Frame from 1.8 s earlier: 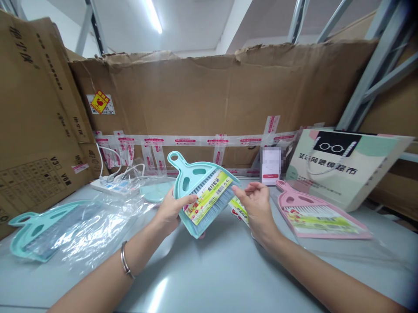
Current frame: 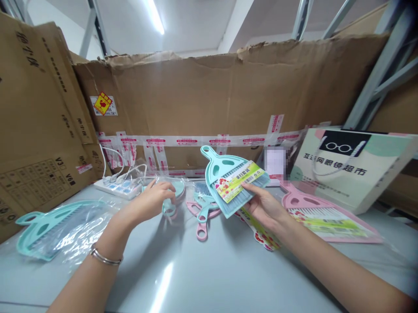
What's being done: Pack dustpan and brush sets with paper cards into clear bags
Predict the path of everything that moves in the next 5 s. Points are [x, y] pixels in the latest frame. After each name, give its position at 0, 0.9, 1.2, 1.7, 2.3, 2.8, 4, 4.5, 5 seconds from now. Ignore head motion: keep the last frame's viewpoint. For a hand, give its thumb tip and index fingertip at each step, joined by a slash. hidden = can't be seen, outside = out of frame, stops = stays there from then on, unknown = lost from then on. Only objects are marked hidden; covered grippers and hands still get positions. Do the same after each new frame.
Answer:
teal dustpan and brush set with card: [233, 182] [222, 198] [211, 216] [217, 205] [223, 197] [215, 195] [210, 198] [207, 187] [212, 183]
clear plastic bag: [155, 193] [165, 188] [177, 186] [199, 177] [211, 177] [211, 176] [209, 189] [208, 187] [212, 185]
left hand: [157, 200]/[174, 207] [167, 188]/[170, 193] [164, 181]/[168, 185] [193, 197]/[197, 199] [198, 199]/[196, 181] [208, 200]/[200, 190] [189, 192]/[191, 192] [195, 193]/[197, 189] [192, 193]/[186, 172]
right hand: [241, 185]/[241, 175] [230, 196]/[227, 189] [220, 209]/[217, 204] [222, 205]/[221, 197] [230, 201]/[230, 193] [231, 195]/[227, 192] [237, 217]/[221, 194] [227, 197]/[224, 195] [231, 192]/[235, 195]

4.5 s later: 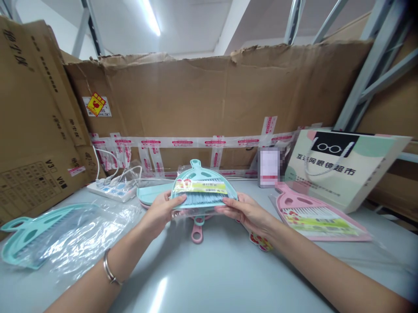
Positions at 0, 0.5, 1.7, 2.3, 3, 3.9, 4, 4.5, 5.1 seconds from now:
teal dustpan and brush set with card: [202, 189] [207, 185] [209, 180] [210, 179] [207, 186] [318, 201] [334, 210] [313, 213] [326, 224]
clear plastic bag: [202, 190] [206, 187] [209, 182] [209, 181] [207, 187] [318, 205] [334, 214] [313, 217] [328, 228]
left hand: [189, 195]/[192, 191] [186, 195]/[180, 174] [186, 195]/[191, 191] [185, 195]/[180, 179] [187, 195]/[185, 180] [198, 207]/[196, 188] [201, 210]/[199, 189] [180, 193]/[183, 184] [165, 202]/[168, 208]
right hand: [222, 199]/[219, 197] [226, 194]/[230, 196] [238, 202]/[237, 169] [238, 192]/[245, 173] [228, 195]/[229, 179] [341, 193]/[338, 194] [356, 203]/[353, 205] [328, 210]/[345, 211] [288, 174]/[291, 167]

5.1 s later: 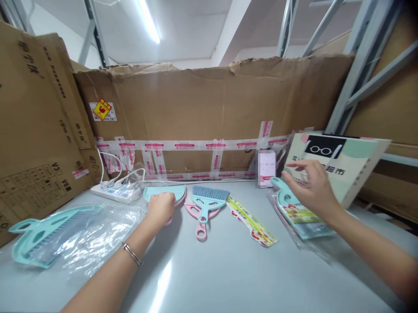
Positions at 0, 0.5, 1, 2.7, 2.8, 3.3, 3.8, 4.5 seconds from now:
teal dustpan: [165, 194] [174, 175] [218, 230] [207, 220] [209, 221] [217, 219] [216, 222] [220, 231]
teal hand brush: [208, 201] [208, 201] hidden [256, 158] [253, 175] [213, 217] [212, 217] [216, 223]
left hand: [169, 203]/[172, 208] [162, 191]/[169, 190] [192, 209]/[194, 215] [196, 201]/[203, 198] [197, 199]/[203, 198] [201, 201]/[208, 199] [205, 205]/[207, 207] [207, 209]/[202, 219]
right hand: [284, 173]/[286, 168] [249, 170]/[250, 167] [230, 199]/[223, 193] [271, 156]/[269, 156] [262, 163]/[260, 161] [222, 199]/[217, 196] [222, 197]/[222, 190] [211, 192]/[211, 201]

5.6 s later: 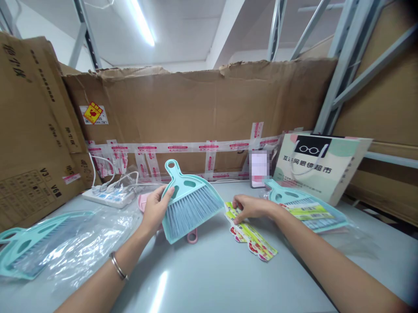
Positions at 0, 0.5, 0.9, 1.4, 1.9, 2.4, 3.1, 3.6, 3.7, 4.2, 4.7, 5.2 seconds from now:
teal dustpan: [189, 203] [189, 203] [191, 210] [194, 207] [195, 209] [196, 199] [210, 196] [215, 187] [216, 186] [224, 181] [229, 194] [229, 194]
teal hand brush: [187, 195] [186, 195] [189, 201] [191, 197] [192, 199] [190, 190] [205, 187] [211, 178] [211, 177] [218, 173] [223, 186] [222, 187]
yellow-green paper card: [251, 233] [252, 220] [210, 209] [196, 208] [199, 207] [198, 193] [212, 193] [218, 185] [219, 184] [228, 177] [234, 188] [234, 188]
clear plastic bag: [85, 249] [85, 249] [85, 249] [85, 249] [85, 249] [85, 249] [87, 237] [114, 175] [132, 184] [178, 213] [185, 214] [167, 197]
left hand: [176, 187]/[177, 186] [174, 187]/[176, 187] [182, 192]/[183, 191] [180, 191]/[181, 191] [192, 205]/[184, 191] [186, 196]/[177, 186] [122, 190]/[114, 188] [95, 166]/[95, 165] [116, 168]/[115, 169] [163, 194]/[161, 184] [199, 247]/[191, 233] [167, 218]/[174, 227]
right hand: [236, 225]/[235, 210] [242, 201]/[245, 198] [217, 201]/[216, 196] [207, 199]/[216, 199] [210, 197]/[221, 200] [211, 197]/[211, 192] [214, 196]/[213, 192] [219, 190]/[219, 184] [221, 188]/[222, 182] [231, 181]/[228, 173] [236, 191]/[234, 183] [236, 192]/[233, 184]

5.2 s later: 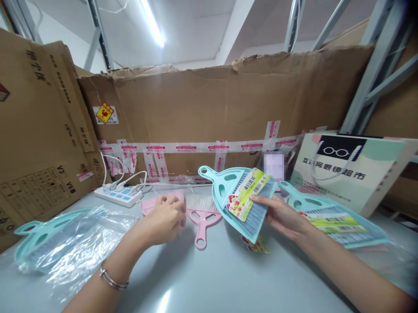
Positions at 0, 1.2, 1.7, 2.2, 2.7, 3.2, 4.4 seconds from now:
teal dustpan: [241, 199] [224, 221] [223, 218] [228, 207] [222, 208] [216, 204] [217, 197]
teal hand brush: [234, 190] [216, 211] [217, 206] [223, 197] [218, 199] [214, 196] [217, 191]
yellow-green paper card: [248, 194] [228, 213] [228, 210] [232, 206] [224, 209] [216, 201] [221, 199]
clear plastic bag: [175, 198] [192, 191] [206, 198] [214, 191] [213, 190] [214, 197] [218, 207]
left hand: [175, 221]/[181, 231] [193, 205]/[194, 208] [211, 220]/[214, 220] [218, 215]/[210, 207] [214, 217]/[207, 202] [200, 201]/[201, 204] [203, 202]/[186, 187]
right hand: [249, 197]/[246, 187] [231, 216]/[227, 210] [227, 216]/[226, 208] [233, 210]/[233, 202] [241, 201]/[247, 198] [240, 217]/[230, 202] [236, 211]/[235, 203]

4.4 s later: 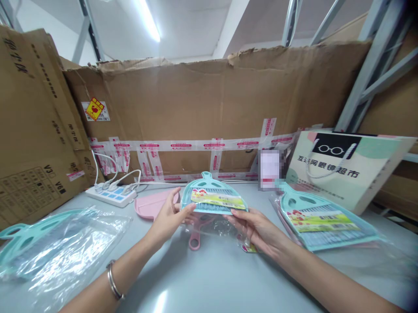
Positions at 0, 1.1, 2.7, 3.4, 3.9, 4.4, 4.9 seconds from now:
teal dustpan: [212, 197] [212, 188] [324, 216] stops
teal hand brush: [211, 190] [211, 181] [316, 207] stops
yellow-green paper card: [215, 199] [217, 201] [336, 225] [339, 230] stops
clear plastic bag: [212, 207] [212, 191] [325, 222] stops
pink dustpan: [153, 205] [153, 205] [153, 205] [153, 205] [153, 205] [158, 203] [153, 187]
left hand: [196, 202]/[180, 186] [191, 204]/[191, 208] [201, 219]/[195, 191] [193, 210]/[195, 199] [180, 220]/[189, 216] [156, 221]/[164, 225] [144, 188]/[145, 190]
right hand: [230, 211]/[229, 203] [230, 216]/[230, 195] [362, 211]/[355, 205] [360, 202]/[350, 200] [227, 204]/[219, 203] [231, 209]/[221, 208] [228, 211]/[221, 196]

